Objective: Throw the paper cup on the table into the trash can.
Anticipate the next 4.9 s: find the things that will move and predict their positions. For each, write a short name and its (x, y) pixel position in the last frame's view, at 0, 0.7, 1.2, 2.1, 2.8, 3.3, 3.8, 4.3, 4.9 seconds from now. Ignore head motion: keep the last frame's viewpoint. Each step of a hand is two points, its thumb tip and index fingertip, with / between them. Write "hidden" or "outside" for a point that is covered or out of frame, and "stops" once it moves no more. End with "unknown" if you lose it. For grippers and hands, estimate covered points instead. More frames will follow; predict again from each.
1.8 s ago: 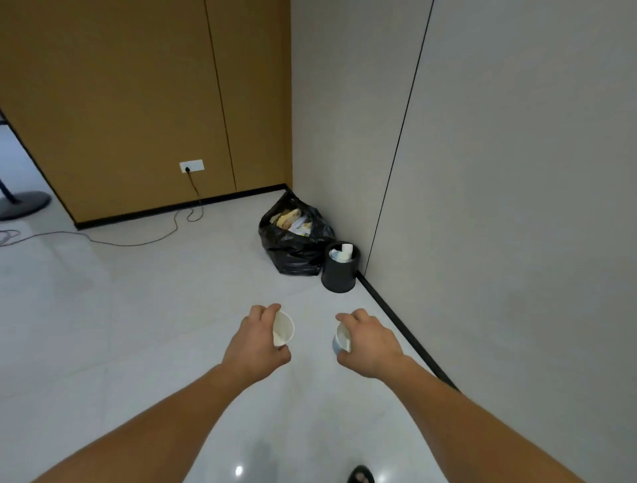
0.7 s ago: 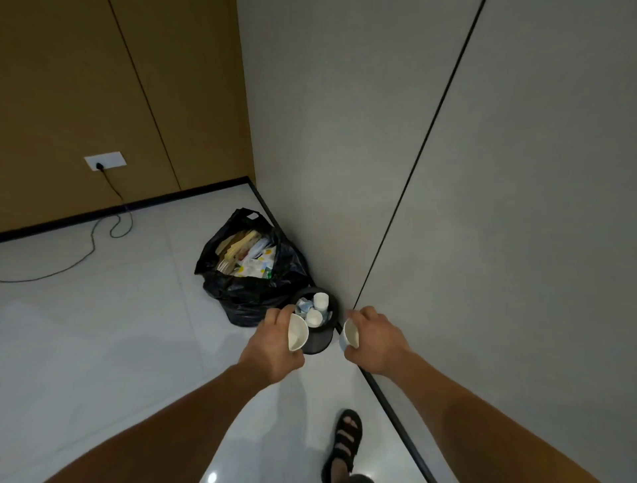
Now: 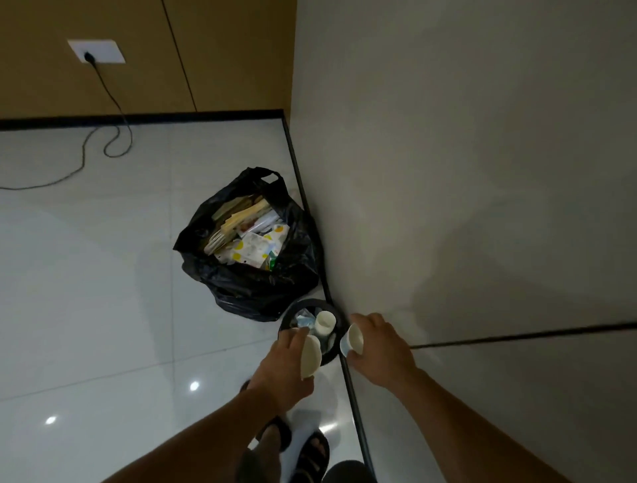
white paper cup: (311, 357) (319, 342) (312, 342) hidden hidden hidden hidden hidden hidden
blue and white paper cup: (351, 341) (323, 307) (318, 319) (318, 319) hidden hidden hidden hidden hidden
left hand: (317, 376)/(307, 324) (323, 352)/(314, 326) (321, 353)/(302, 324) (229, 377)/(183, 345) unknown
right hand: (347, 351)/(352, 312) (325, 320)/(327, 298) (320, 341)/(317, 311) (253, 384)/(250, 335) outside unknown

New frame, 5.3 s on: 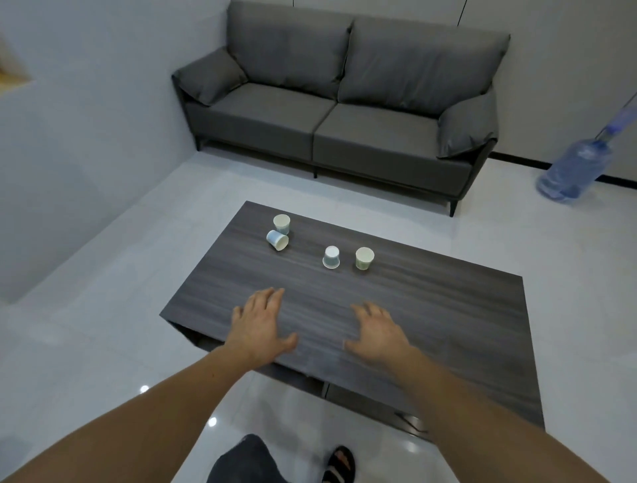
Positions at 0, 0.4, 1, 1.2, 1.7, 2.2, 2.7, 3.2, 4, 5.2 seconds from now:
blue and white paper cup: (331, 257) (331, 257) (331, 257) (328, 256) (322, 255) (318, 272) (313, 265) (317, 269) outside hidden
green and white paper cup: (364, 258) (364, 258) (364, 258) (364, 258) (364, 258) (361, 257) (345, 267) (346, 278) outside hidden
left hand: (298, 330)/(279, 283) (300, 278)/(293, 245) (298, 264)/(293, 243) (303, 265)/(297, 246) (318, 254)/(313, 234) (319, 267)/(316, 257) (314, 262)/(310, 249) (311, 271)/(322, 246) outside unknown
right hand: (344, 341)/(354, 301) (330, 296)/(346, 271) (322, 255)/(332, 241) (323, 256)/(329, 242) (323, 247)/(326, 240) (352, 258)/(359, 241) (341, 267)/(347, 255) (335, 279)/(352, 260) outside unknown

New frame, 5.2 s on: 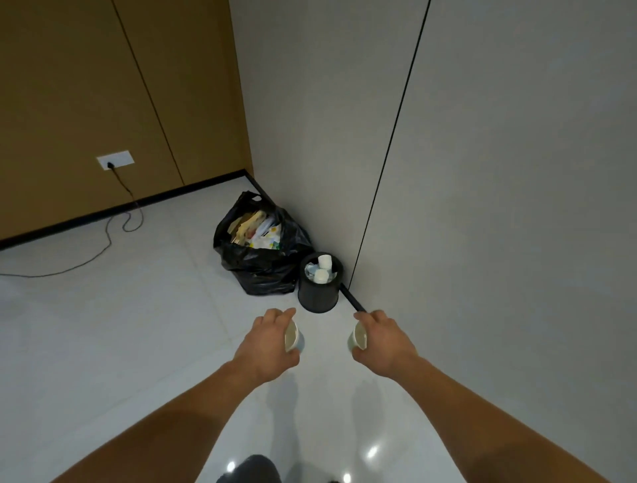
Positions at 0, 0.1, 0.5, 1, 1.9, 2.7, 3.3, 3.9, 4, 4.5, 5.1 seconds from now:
blue and white paper cup: (294, 337) (301, 315) (314, 234) (322, 221) (326, 277) (322, 280) (322, 280) hidden hidden hidden hidden
green and white paper cup: (357, 338) (359, 310) (351, 231) (343, 207) (322, 259) (314, 245) hidden hidden hidden hidden hidden
left hand: (299, 349)/(292, 305) (307, 326)/(300, 287) (317, 237)/(311, 213) (328, 217)/(315, 204) (331, 278)/(319, 268) (310, 260)/(289, 254) (273, 240)/(241, 245) (261, 369)/(219, 422) (263, 434)/outside outside unknown
right hand: (354, 349)/(355, 312) (355, 321)/(357, 289) (349, 237)/(351, 217) (343, 212)/(339, 200) (322, 262)/(316, 253) (318, 254)/(307, 242) (288, 239)/(265, 230) (260, 339)/(210, 345) (258, 388)/(202, 403) outside unknown

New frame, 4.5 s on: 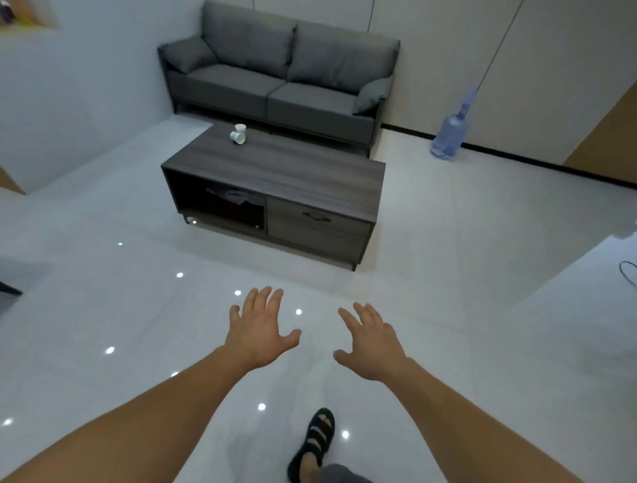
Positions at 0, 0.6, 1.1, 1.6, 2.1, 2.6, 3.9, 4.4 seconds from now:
blue and white paper cup: (238, 137) (238, 137) (238, 137) (238, 137) (238, 137) (238, 137) (225, 133) (213, 140)
left hand: (299, 326)/(277, 285) (226, 210)/(203, 188) (186, 154)/(172, 136) (187, 117)/(175, 104) (182, 102)/(176, 93) (196, 107)/(192, 101) (219, 127)/(221, 124) (211, 137)/(213, 129)
right hand: (333, 348)/(342, 305) (257, 221)/(257, 195) (216, 166)/(223, 148) (206, 126)/(211, 112) (200, 111)/(209, 101) (216, 114)/(228, 110) (219, 125)/(225, 127) (236, 135)/(239, 129)

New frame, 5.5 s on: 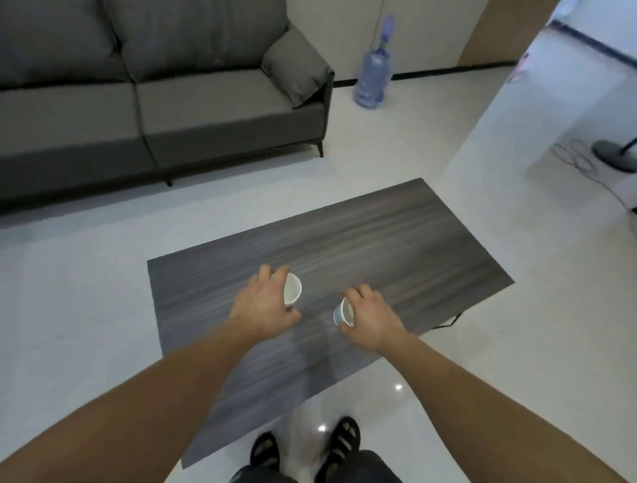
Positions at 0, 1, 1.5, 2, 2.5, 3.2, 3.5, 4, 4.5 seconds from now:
blue and white paper cup: (291, 290) outside outside outside outside outside outside outside outside
blue and white paper cup: (344, 314) outside outside outside outside outside outside outside outside
left hand: (295, 307)/(288, 269) outside outside outside outside outside outside outside outside
right hand: (339, 322)/(341, 290) outside outside outside outside outside outside outside outside

